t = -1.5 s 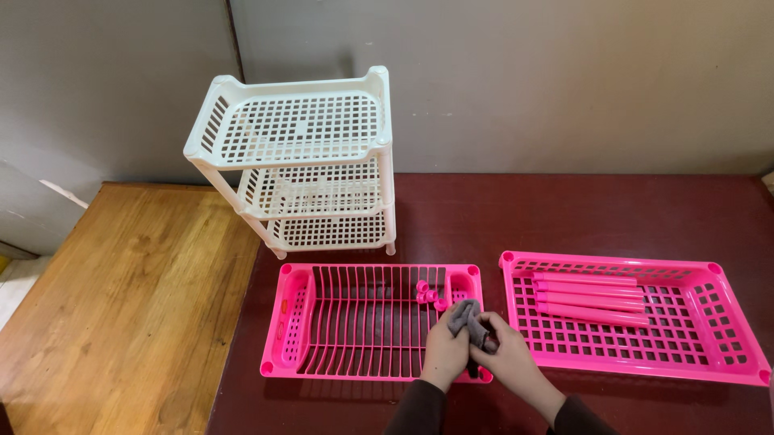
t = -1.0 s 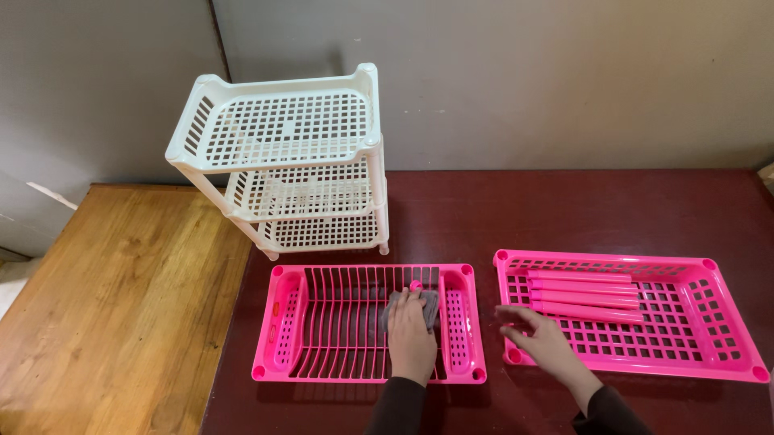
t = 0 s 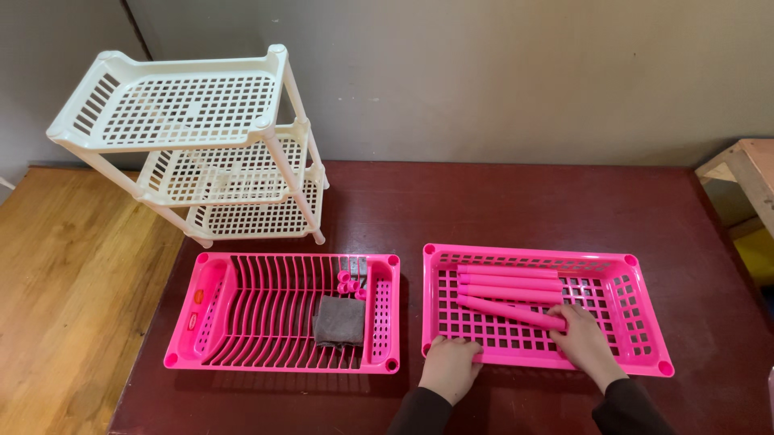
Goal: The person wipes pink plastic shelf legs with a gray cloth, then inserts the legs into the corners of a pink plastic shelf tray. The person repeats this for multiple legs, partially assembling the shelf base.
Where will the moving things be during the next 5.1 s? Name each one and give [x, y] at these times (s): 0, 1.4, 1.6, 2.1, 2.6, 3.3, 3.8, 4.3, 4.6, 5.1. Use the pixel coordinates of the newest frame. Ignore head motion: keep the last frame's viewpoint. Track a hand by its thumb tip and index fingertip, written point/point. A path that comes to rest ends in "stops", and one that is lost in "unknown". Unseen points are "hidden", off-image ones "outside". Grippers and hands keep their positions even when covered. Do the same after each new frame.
pink plastic shelf leg: [513, 313] [415, 252] [423, 245] [433, 232] stops
left hand: [478, 365]/[476, 355] [430, 262]/[420, 249] [432, 252]/[422, 238] [438, 245]/[428, 227] [434, 244]/[424, 223] [452, 240]/[426, 228] [439, 238]/[429, 230] [449, 227]/[430, 228] [445, 230]/[429, 226] [450, 216]/[434, 214]
right hand: [553, 332]/[552, 315] [483, 346]/[477, 321] [484, 345]/[477, 321] [486, 346]/[490, 331] [480, 374]/[496, 357] [480, 373]/[490, 349] stops

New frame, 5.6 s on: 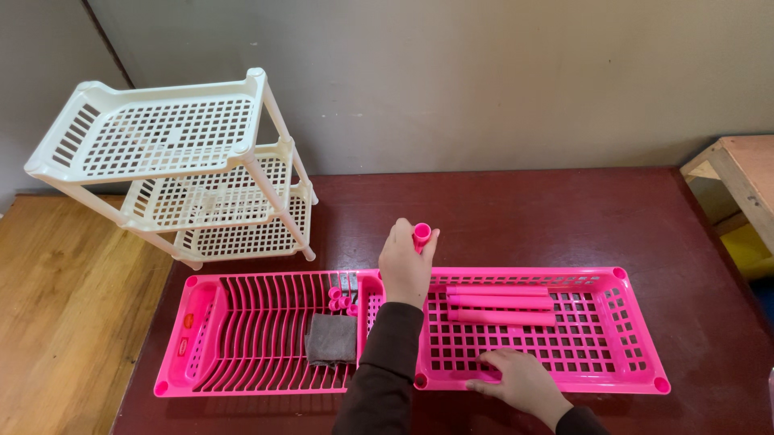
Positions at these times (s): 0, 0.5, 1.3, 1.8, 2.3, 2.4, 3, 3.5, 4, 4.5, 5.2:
pink plastic shelf leg: [502, 318] [502, 318] [502, 318] [502, 318] [502, 318] [502, 318] [502, 319] [510, 331] [512, 316] [554, 319] [689, 261]
left hand: [435, 230]/[413, 237] [434, 233]/[413, 235] [424, 247]/[421, 226] [432, 251]/[424, 220] [435, 257]/[418, 231] [437, 269]/[410, 233] [477, 340]/[473, 307] [468, 350]/[477, 326] [472, 341]/[477, 325] [500, 349]/[502, 330] [606, 420]/[590, 376]
right hand: [472, 387]/[482, 357] [472, 385]/[481, 356] [472, 388]/[483, 364] [472, 387]/[482, 360] [473, 388]/[481, 360] [473, 387]/[482, 360] [479, 370]/[482, 357] [487, 366]/[485, 350] [525, 330]/[528, 315] [579, 317]/[569, 307] [691, 267]/[701, 249]

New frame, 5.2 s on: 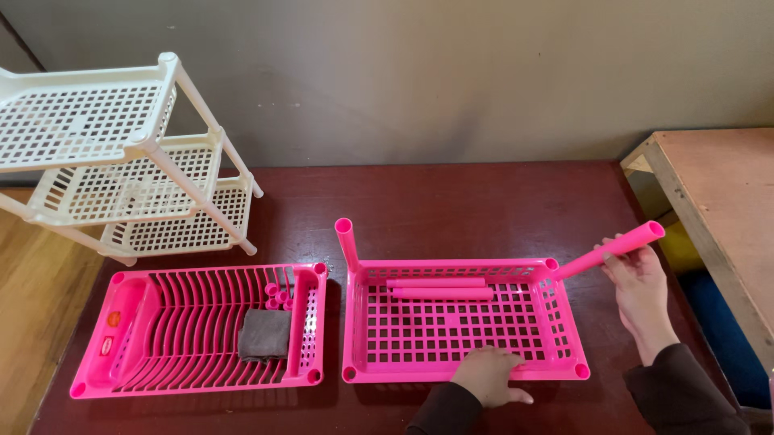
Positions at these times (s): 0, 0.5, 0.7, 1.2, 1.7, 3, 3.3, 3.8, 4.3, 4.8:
pink plastic shelf leg: [608, 250] [586, 237] [583, 238] stops
left hand: [529, 404]/[519, 363] [524, 390]/[503, 365] [523, 388]/[501, 365] [524, 390]/[503, 366] [525, 388]/[505, 367] [523, 389]/[501, 366] [522, 390]/[496, 372] stops
right hand: [609, 256]/[618, 239] [584, 242]/[591, 224] [579, 245]/[584, 224] [577, 246]/[582, 229] [570, 243]/[583, 237] [568, 249]/[577, 239] [573, 251]/[571, 238] [566, 247]/[576, 236] [574, 251]/[569, 239] [564, 246]/[575, 235]

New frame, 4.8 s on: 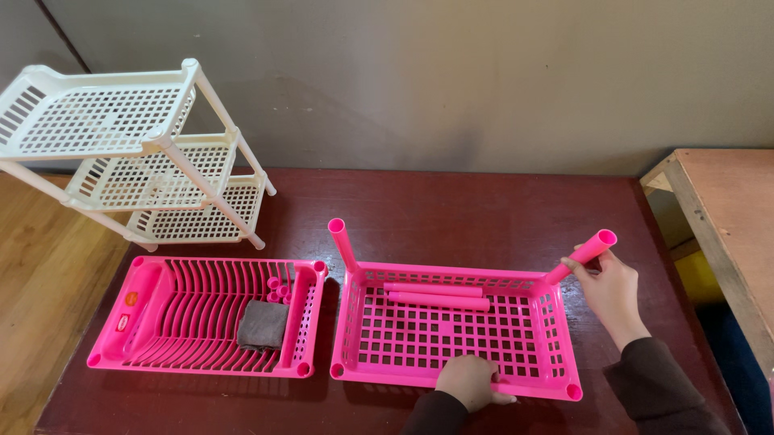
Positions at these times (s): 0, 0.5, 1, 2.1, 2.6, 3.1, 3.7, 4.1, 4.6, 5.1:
pink plastic shelf leg: [438, 300] [438, 300] [438, 300] [445, 305] [425, 310] [431, 341] [617, 362] [644, 380] [645, 388] [635, 391]
left hand: [513, 406]/[488, 385] [513, 408]/[490, 387] [514, 407]/[489, 385] [446, 371]/[432, 346] [397, 342]/[383, 297] [409, 361]/[410, 338] [463, 398]/[458, 360] [477, 398]/[455, 376] stops
right hand: [566, 261]/[579, 251] [574, 268]/[571, 255] [566, 263]/[578, 252] [489, 320]/[490, 298] [465, 328]/[467, 308] [425, 356]/[433, 345] [597, 373]/[603, 349] [621, 392]/[615, 370] [623, 401]/[616, 380] [609, 401]/[609, 382]

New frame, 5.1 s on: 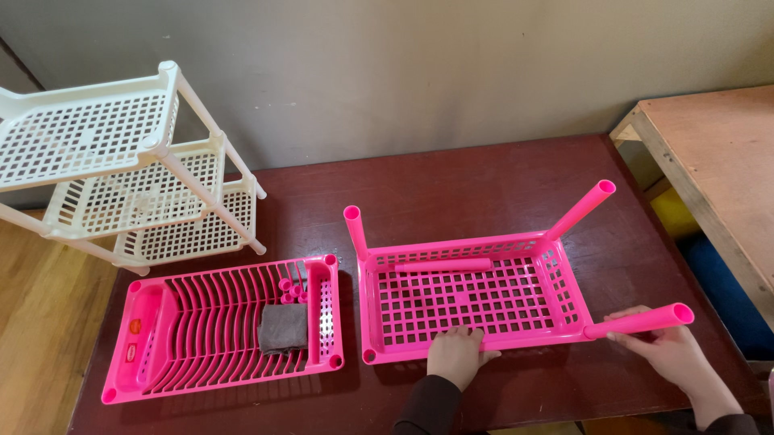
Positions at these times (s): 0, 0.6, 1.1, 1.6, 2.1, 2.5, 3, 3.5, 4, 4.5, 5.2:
right hand: [614, 337]/[611, 321] [610, 337]/[609, 323] [610, 335]/[608, 323] [610, 335]/[606, 322] [610, 333]/[608, 323] [607, 332]/[610, 320] [604, 334]/[606, 305] [601, 334]/[597, 322] [604, 337]/[602, 324] [603, 338]/[603, 324] [595, 332]/[597, 319]

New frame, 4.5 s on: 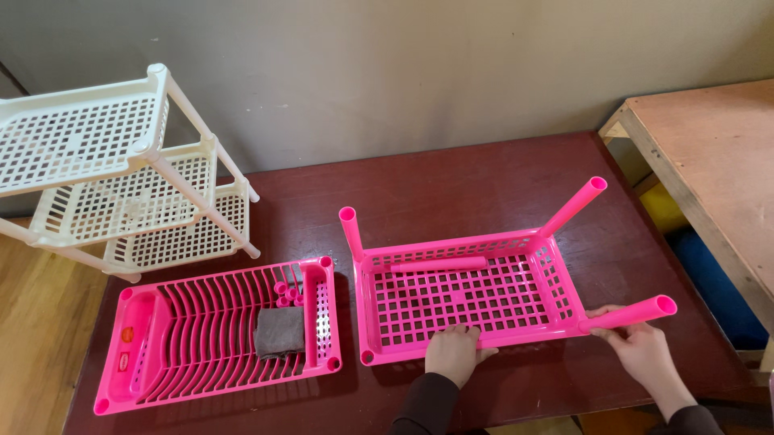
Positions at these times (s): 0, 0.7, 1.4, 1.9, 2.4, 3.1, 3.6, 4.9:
pink plastic shelf leg: [438, 265] [438, 265] [438, 265] [438, 273] [436, 267] [335, 326] [332, 350] [361, 354]
left hand: [495, 353]/[470, 340] [493, 350]/[466, 340] [458, 305]/[450, 295] [424, 292]/[426, 270] [426, 292]/[418, 277] [362, 343]/[353, 328] [355, 363]/[348, 349] [368, 362]/[361, 346]
right hand: [596, 332]/[595, 318] [588, 326]/[589, 314] [500, 328]/[507, 328] [500, 329]/[508, 331] [500, 326]/[507, 329] [494, 321]/[500, 324] [465, 343]/[467, 334] [464, 344]/[467, 338]

